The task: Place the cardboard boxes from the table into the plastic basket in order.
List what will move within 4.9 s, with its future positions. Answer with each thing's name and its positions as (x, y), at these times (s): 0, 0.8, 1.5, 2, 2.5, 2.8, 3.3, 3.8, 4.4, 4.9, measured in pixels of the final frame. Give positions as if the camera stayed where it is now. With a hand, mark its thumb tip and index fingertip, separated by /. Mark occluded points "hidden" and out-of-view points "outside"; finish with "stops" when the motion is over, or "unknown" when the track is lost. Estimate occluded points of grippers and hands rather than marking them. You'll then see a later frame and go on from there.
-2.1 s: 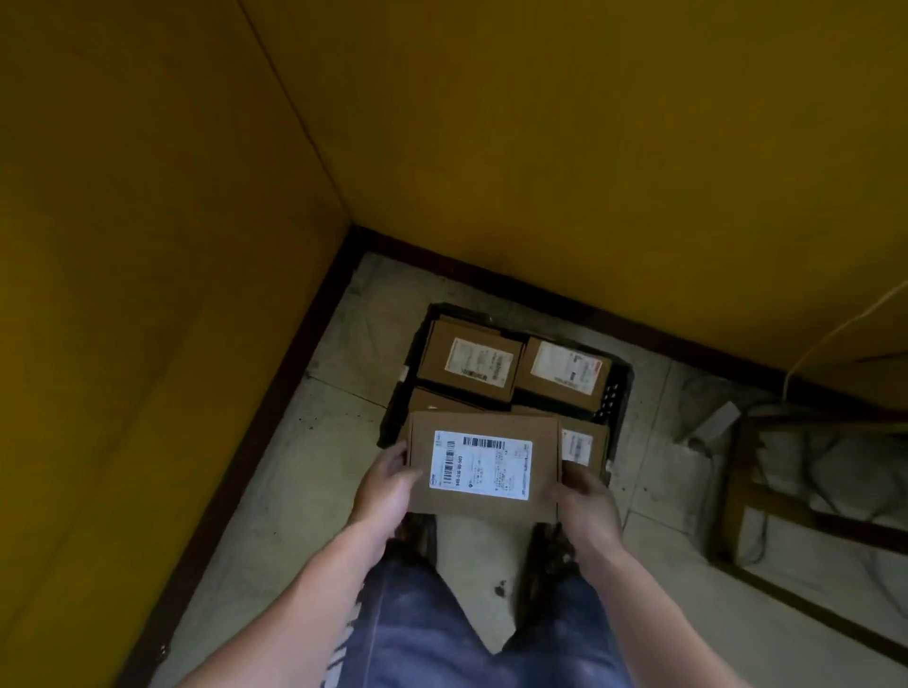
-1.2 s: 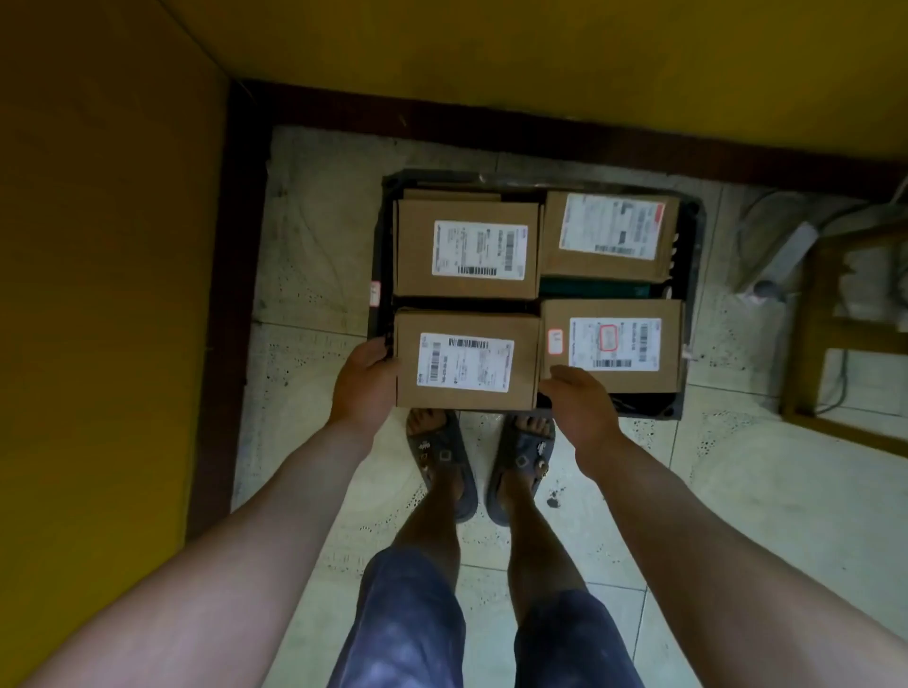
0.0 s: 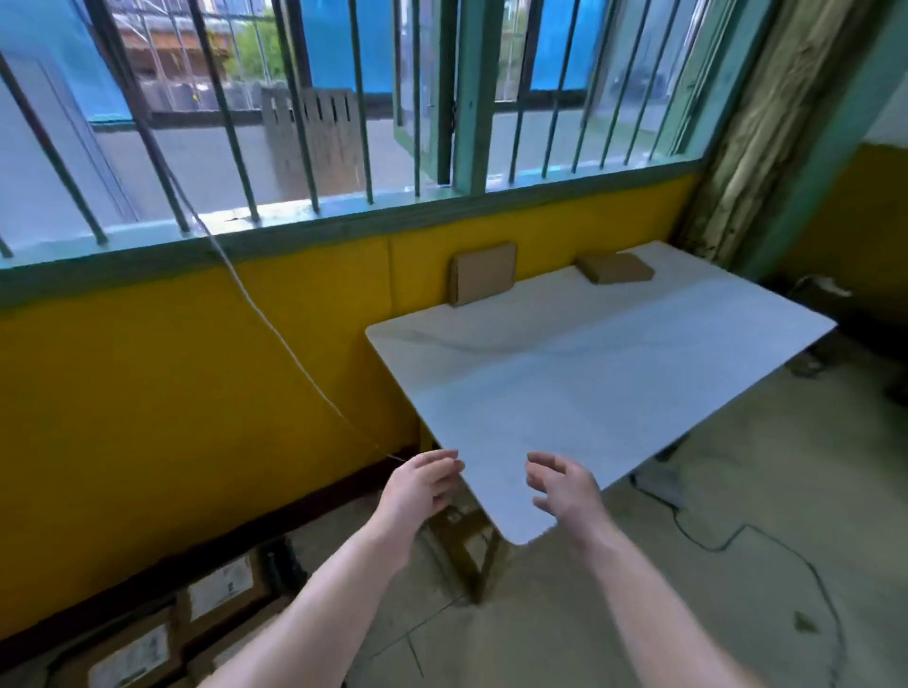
cardboard box with slanted white label: (482, 274) (482, 274) (482, 274) (486, 273) (521, 303) (548, 293) (607, 223) (627, 209) (523, 347) (365, 550)
left hand: (450, 461)/(459, 451) (567, 330)/(572, 325) (501, 277)/(484, 282) (476, 260)/(460, 264) (502, 308)/(496, 313) (535, 309)/(527, 302) (600, 245)/(589, 231) (636, 232)/(621, 218) (552, 396)/(522, 392) (382, 663)/(330, 683)
right hand: (529, 465)/(525, 456) (624, 333)/(619, 333) (551, 277)/(542, 278) (523, 248)/(516, 245) (565, 283)/(566, 286) (595, 284)/(597, 284) (668, 220)/(666, 227) (678, 210)/(679, 214) (559, 310)/(546, 307) (413, 470)/(398, 468)

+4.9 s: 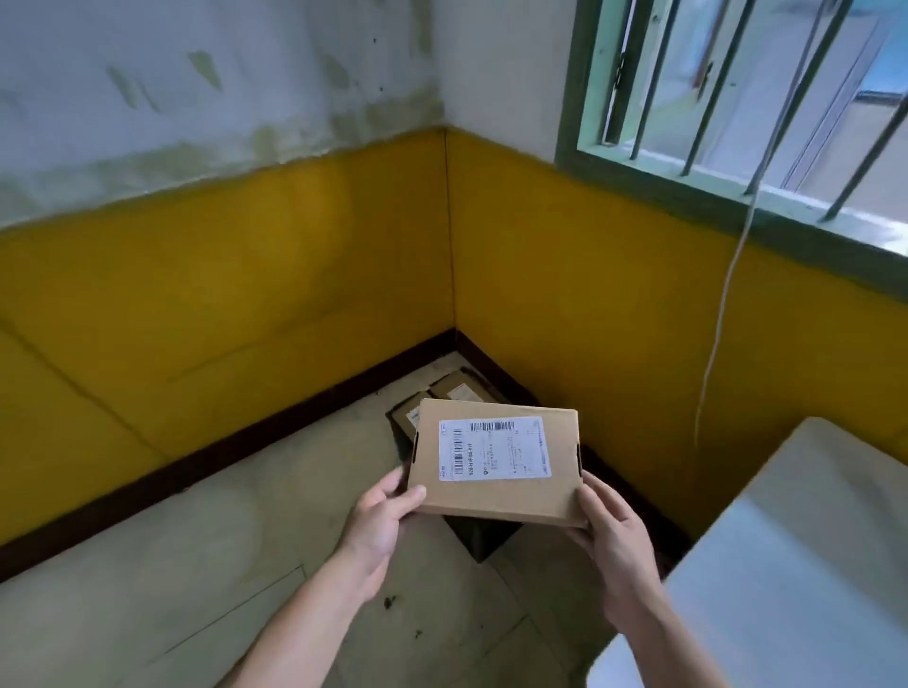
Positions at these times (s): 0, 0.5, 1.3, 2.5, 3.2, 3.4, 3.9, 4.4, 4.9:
cardboard box with slanted white label: (497, 460) (468, 394) (454, 381) (465, 390) stops
left hand: (422, 494)/(414, 464) (414, 396)/(404, 386) (430, 365)/(435, 363) (467, 349)/(474, 352) (701, 572)/(716, 584) outside outside outside outside
right hand: (580, 481)/(577, 466) (506, 410)/(520, 400) (473, 389)/(477, 384) (496, 393)/(504, 395) (712, 667)/(725, 658) outside outside unknown

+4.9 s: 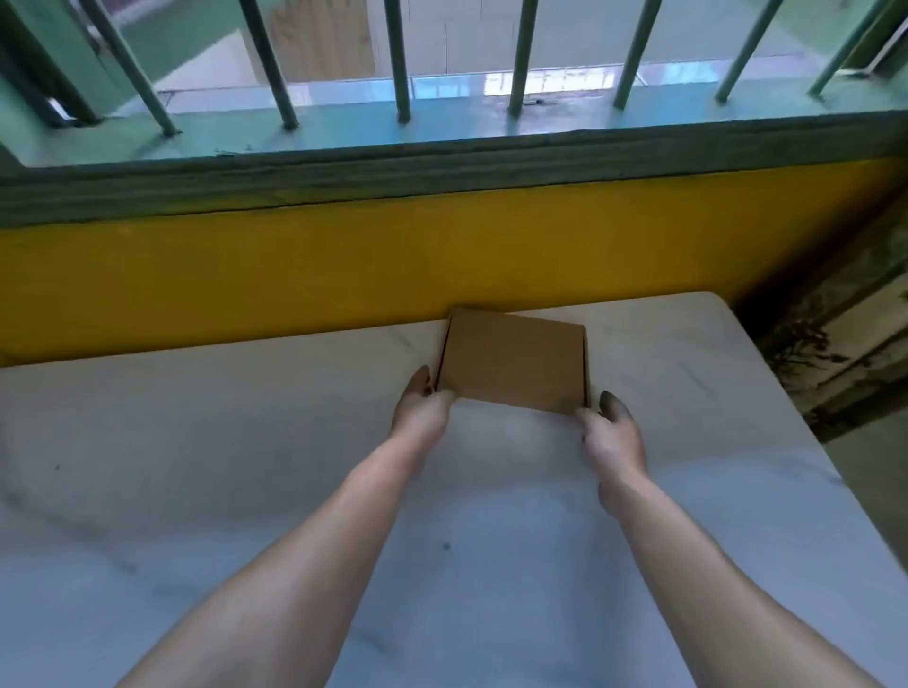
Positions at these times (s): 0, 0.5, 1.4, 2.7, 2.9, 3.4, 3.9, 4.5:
thicker cardboard box with white label: (514, 362) (433, 424) (176, 653) outside outside outside outside outside
left hand: (453, 387)/(426, 365) (341, 482)/(339, 459) outside unknown
right hand: (580, 409)/(599, 391) (512, 486)/(511, 458) outside/(242, 671) outside outside outside outside outside

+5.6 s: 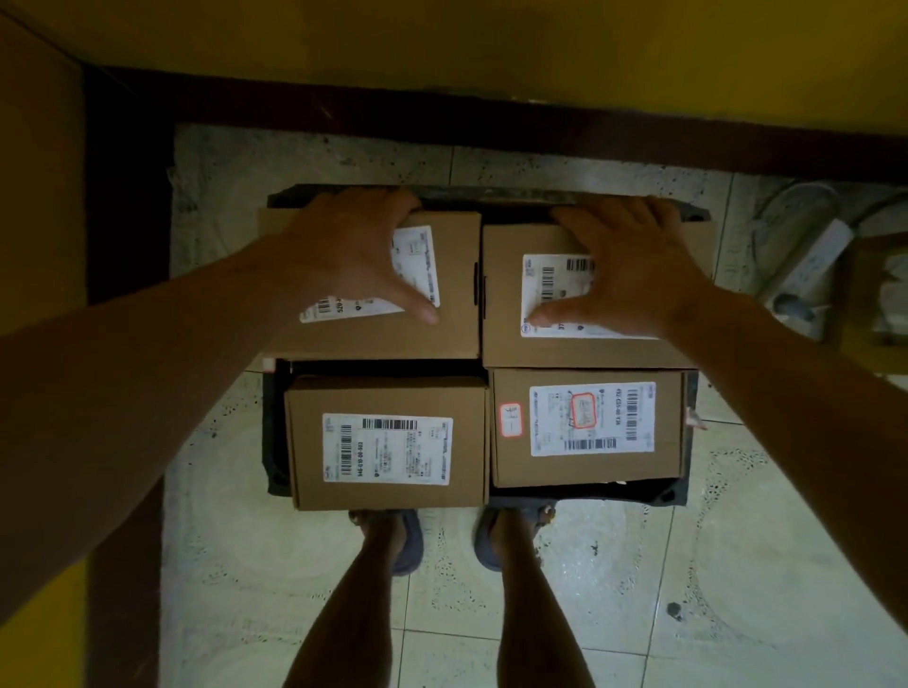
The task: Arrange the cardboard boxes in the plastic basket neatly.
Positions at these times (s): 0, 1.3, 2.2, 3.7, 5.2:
cardboard box with white label: (387, 445) (387, 439) (383, 428) (384, 424) (387, 433)
left hand: (437, 321)/(413, 211) (417, 528)/(450, 447) (425, 311)/(390, 210) (406, 489)/(430, 418) (423, 430)/(438, 305)
right hand: (530, 315)/(556, 207) (589, 446)/(610, 408) (557, 324)/(608, 261) (515, 478)/(520, 425) (508, 399)/(565, 290)

